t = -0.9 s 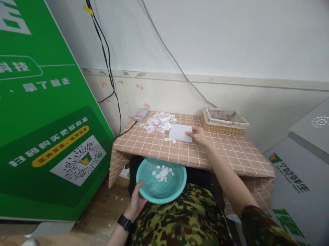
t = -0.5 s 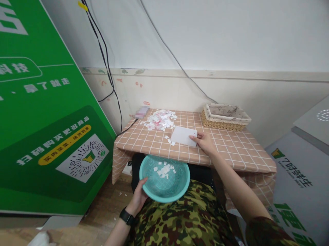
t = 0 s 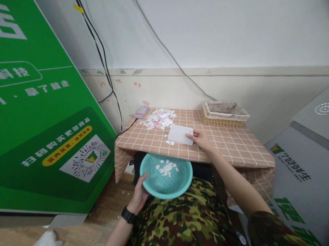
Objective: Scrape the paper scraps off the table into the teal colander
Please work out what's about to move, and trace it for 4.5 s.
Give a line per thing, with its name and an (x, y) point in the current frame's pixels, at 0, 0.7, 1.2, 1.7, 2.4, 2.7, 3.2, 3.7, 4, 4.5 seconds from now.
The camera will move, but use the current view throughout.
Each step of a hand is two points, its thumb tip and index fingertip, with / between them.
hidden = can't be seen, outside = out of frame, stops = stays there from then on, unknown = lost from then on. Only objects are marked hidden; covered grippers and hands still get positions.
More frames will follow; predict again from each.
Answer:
white plastic scraper card: (180, 135) (181, 134) (183, 132) (182, 136) (187, 135) (186, 131) (181, 137) (179, 134) (178, 139) (177, 131)
small bunch of paper scraps: (170, 141) (167, 136) (170, 139) (167, 140) (169, 139) (169, 139) (166, 145) (166, 145) (165, 148) hidden
left hand: (147, 174)/(152, 170) (148, 173)/(153, 169) (148, 172)/(152, 168) (148, 171)/(153, 167) (148, 171)/(153, 167) (148, 172)/(152, 168) (144, 170)/(149, 167) (143, 169)/(148, 166) stops
right hand: (188, 135)/(186, 132) (188, 134)/(186, 132) (190, 134)/(189, 131) (190, 136)/(188, 134) (192, 135)/(192, 133) (192, 133)/(191, 130) (189, 137)/(186, 135) (186, 135)/(184, 133) (185, 140)/(183, 139) (183, 131)/(182, 129)

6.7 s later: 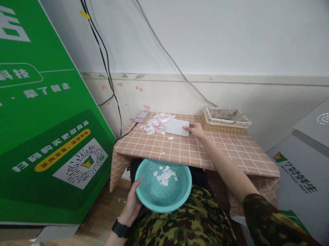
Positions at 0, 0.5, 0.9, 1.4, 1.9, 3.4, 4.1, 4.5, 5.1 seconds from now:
white plastic scraper card: (178, 127) (174, 127) (173, 127) (172, 126) (172, 127) (169, 132) (167, 134) (171, 135) (181, 135)
small bunch of paper scraps: (171, 138) (171, 138) (171, 138) (171, 138) (171, 138) (165, 142) (162, 143) (166, 144) (169, 142)
right hand: (184, 128)/(183, 127) (179, 127)/(177, 125) (177, 126)/(177, 125) (177, 126)/(177, 126) (178, 126)/(177, 125) (174, 129)/(177, 130) (172, 132)/(174, 134) (176, 133)/(180, 135) (188, 134)/(188, 135)

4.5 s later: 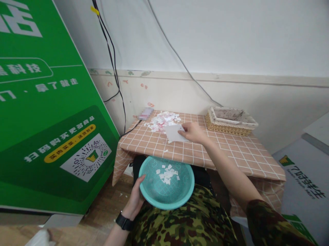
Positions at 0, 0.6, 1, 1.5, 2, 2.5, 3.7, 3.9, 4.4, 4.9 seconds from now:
white plastic scraper card: (176, 133) (186, 133) (187, 136) (187, 137) (186, 140) (184, 149) (176, 148) (175, 154) (172, 126) (172, 126)
small bunch of paper scraps: (170, 141) (173, 141) (173, 143) (173, 145) (172, 147) (170, 149) (166, 153) (162, 163) hidden hidden
right hand: (181, 131)/(184, 134) (192, 133)/(192, 134) (194, 137)/(193, 138) (194, 137)/(196, 141) (194, 141)/(196, 145) (193, 148)/(196, 152) (184, 150)/(187, 156) (184, 153)/(184, 157) (179, 127)/(181, 130) (179, 125)/(182, 128)

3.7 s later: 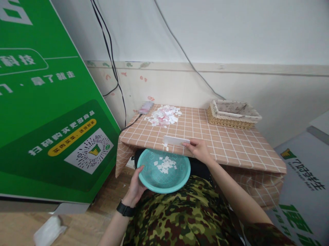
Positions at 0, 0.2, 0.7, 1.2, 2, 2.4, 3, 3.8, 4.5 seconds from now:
white plastic scraper card: (176, 141) (175, 147) (173, 120) (173, 119) (172, 122) (173, 120) (174, 122) (181, 129) hidden
small bunch of paper scraps: (166, 146) (163, 157) hidden hidden hidden hidden hidden hidden hidden
right hand: (184, 143)/(188, 149) (184, 147)/(184, 150) (180, 120)/(182, 124) (179, 119)/(182, 122) (179, 121)/(182, 124) (181, 119)/(183, 123) (181, 121)/(183, 123) (187, 128)/(188, 129) unknown

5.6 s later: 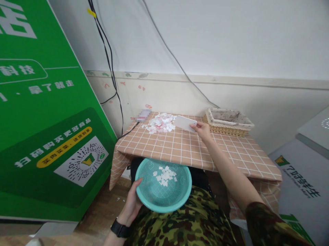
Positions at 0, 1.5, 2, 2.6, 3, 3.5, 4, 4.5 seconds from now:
teal plastic colander: (163, 184) (171, 190) (174, 192) (183, 196) (177, 192) stops
white plastic scraper card: (185, 124) (189, 126) (195, 124) (192, 128) (193, 127) (189, 129) (186, 129) (171, 137)
left hand: (142, 180)/(146, 176) (153, 185)/(156, 182) (154, 184)/(158, 179) (161, 186)/(167, 182) (156, 184)/(161, 182) (157, 183)/(162, 181) (157, 181)/(162, 181) (156, 181)/(160, 182)
right hand: (191, 126)/(190, 126) (196, 125)/(195, 125) (200, 124)/(198, 124) (198, 126)/(196, 126) (199, 125)/(197, 125) (195, 127)/(193, 127) (191, 129)/(189, 129) (174, 142)/(174, 144)

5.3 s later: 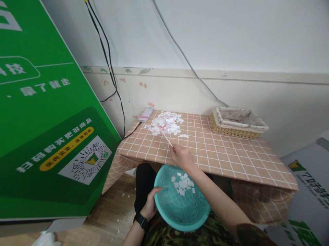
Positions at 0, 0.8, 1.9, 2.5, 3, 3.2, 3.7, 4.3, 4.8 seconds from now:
white plastic scraper card: (167, 139) (161, 147) (192, 126) (186, 129) (187, 129) (192, 127) (190, 128) (187, 128) (189, 131)
right hand: (173, 147)/(172, 148) (170, 146)/(176, 151) (198, 127)/(198, 128) (194, 129)/(195, 131) (195, 128)/(196, 130) (199, 128)/(198, 129) (197, 128)/(199, 130) (194, 127)/(200, 131) (197, 129)/(200, 132)

